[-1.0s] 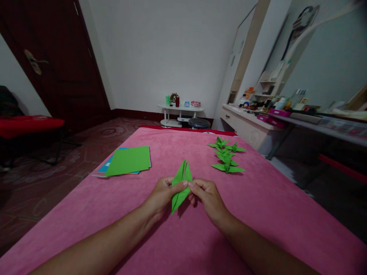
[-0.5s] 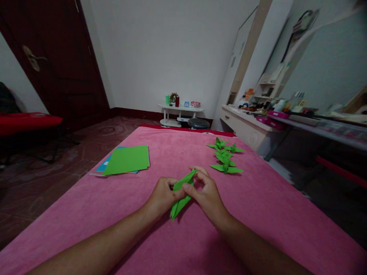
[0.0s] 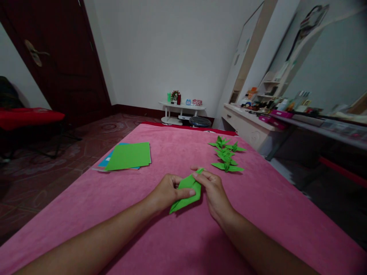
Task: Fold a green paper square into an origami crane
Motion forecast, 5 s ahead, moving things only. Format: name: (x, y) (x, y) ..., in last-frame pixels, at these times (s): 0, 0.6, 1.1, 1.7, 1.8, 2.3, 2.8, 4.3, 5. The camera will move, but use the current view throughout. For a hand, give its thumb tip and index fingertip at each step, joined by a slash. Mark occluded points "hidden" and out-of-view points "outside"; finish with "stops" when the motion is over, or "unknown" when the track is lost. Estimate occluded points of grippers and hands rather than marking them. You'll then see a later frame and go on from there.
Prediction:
partly folded green paper crane: (187, 192) (183, 179) (185, 186) stops
left hand: (196, 194)/(192, 196) (187, 177)/(189, 181) (182, 190)/(182, 168) (181, 198)/(189, 198) (181, 197)/(189, 200) (184, 197)/(188, 198) (182, 195)/(187, 196) (180, 205)/(187, 207) (173, 202)/(189, 212)
right hand: (194, 173)/(194, 180) (186, 181)/(188, 183) (189, 185)/(193, 179) (193, 200)/(189, 199) (193, 199)/(189, 199) (192, 203)/(191, 198) (191, 206)/(191, 193) (194, 208)/(189, 207) (195, 208)/(186, 207)

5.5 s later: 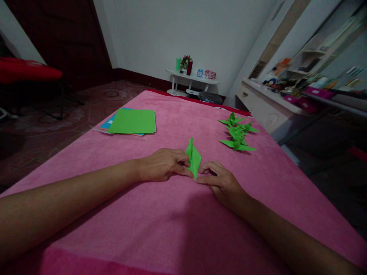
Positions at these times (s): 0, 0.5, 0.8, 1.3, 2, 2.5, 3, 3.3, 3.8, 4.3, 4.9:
partly folded green paper crane: (193, 160) (194, 157) (193, 159) (193, 159) (198, 151) (194, 161) (194, 163) (194, 162) (194, 161) (195, 161) (193, 165)
left hand: (180, 170)/(195, 177) (185, 171)/(194, 170) (186, 170)/(191, 167) (183, 164)/(196, 159) (199, 143)/(195, 136) (188, 155)/(191, 154) (193, 159)/(204, 161) (192, 162)/(202, 160) (194, 163)/(200, 159) (194, 157)/(204, 156) (186, 166)/(196, 167)
right hand: (205, 179)/(193, 184) (211, 167)/(202, 165) (203, 170)/(195, 166) (206, 170)/(195, 157) (203, 144)/(204, 139) (201, 158)/(199, 155) (202, 162)/(201, 160) (203, 164)/(201, 164) (196, 179)/(198, 166) (210, 171)/(202, 167) (211, 170)/(204, 169)

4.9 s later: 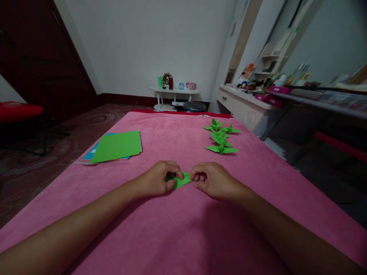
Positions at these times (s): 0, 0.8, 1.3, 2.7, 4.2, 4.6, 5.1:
partly folded green paper crane: (181, 180) (184, 180) (184, 180) (185, 178) (183, 178) (175, 178) (173, 180)
left hand: (174, 181)/(184, 180) (186, 184)/(189, 178) (185, 180)/(184, 181) (184, 182)/(190, 182) (184, 182)/(184, 178) (171, 166)/(170, 167) (169, 191)/(173, 189)
right hand: (199, 181)/(191, 180) (196, 180)/(194, 182) (195, 181)/(193, 181) (201, 177)/(197, 175) (197, 178)/(193, 170) (197, 179)/(190, 169) (182, 189)/(175, 185)

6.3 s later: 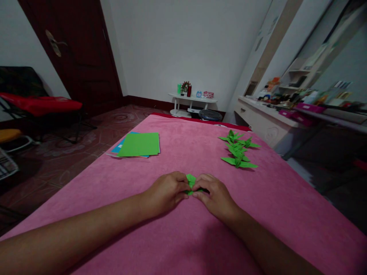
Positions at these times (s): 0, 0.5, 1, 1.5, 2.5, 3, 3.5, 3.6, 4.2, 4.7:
left hand: (189, 196)/(193, 193) (189, 195)/(194, 189) (188, 185)/(190, 190) (187, 190)/(190, 192) (184, 188)/(185, 193) (183, 185)/(182, 191) (183, 186)/(181, 191) (183, 187)/(182, 190) (182, 187)/(182, 188) (175, 186)/(181, 185)
right hand: (195, 193)/(193, 194) (193, 194)/(190, 188) (192, 191)/(190, 187) (192, 190)/(190, 192) (195, 188)/(195, 192) (197, 187)/(197, 190) (196, 187)/(195, 190) (196, 187)/(196, 190) (200, 187)/(199, 189) (201, 189)/(200, 181)

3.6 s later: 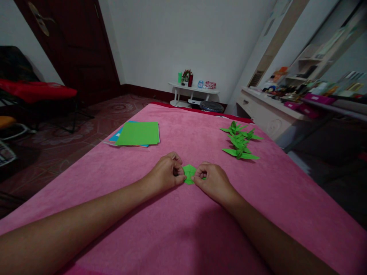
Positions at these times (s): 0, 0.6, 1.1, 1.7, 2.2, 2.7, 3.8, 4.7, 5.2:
partly folded green paper crane: (189, 174) (191, 174) (190, 175) (192, 175) (190, 175) (194, 166) (192, 175) stops
left hand: (184, 176)/(183, 180) (183, 176)/(183, 177) (176, 175)/(182, 175) (177, 173)/(182, 174) (183, 179)/(184, 163) (191, 160)/(195, 163) (192, 186)/(193, 180) (188, 178)/(191, 181) (190, 178)/(190, 182)
right hand: (197, 177)/(196, 179) (201, 176)/(200, 179) (202, 178)/(201, 171) (207, 180)/(204, 173) (198, 174)/(199, 174) (195, 172)/(194, 172) (198, 183)/(194, 180) (198, 179)/(196, 181) (197, 178)/(198, 180)

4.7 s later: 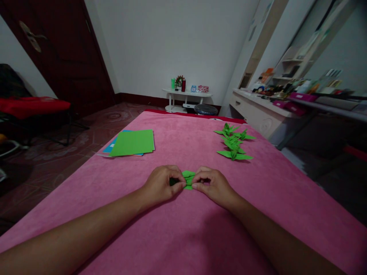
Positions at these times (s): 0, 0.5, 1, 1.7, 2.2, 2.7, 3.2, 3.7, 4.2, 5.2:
left hand: (183, 184)/(187, 187) (185, 184)/(186, 188) (185, 189)/(186, 191) (185, 188)/(187, 188) (185, 187)/(186, 188) (186, 188)/(188, 184) (182, 186)/(183, 189) (182, 185)/(182, 186) (182, 187)/(184, 183) (186, 184)/(191, 178)
right hand: (194, 185)/(192, 186) (193, 183)/(194, 185) (195, 186)/(195, 188) (195, 185)/(195, 187) (195, 185)/(195, 186) (194, 186)/(192, 186) (194, 184)/(194, 185) (196, 182)/(193, 184) (198, 184)/(197, 178) (199, 182)/(195, 174)

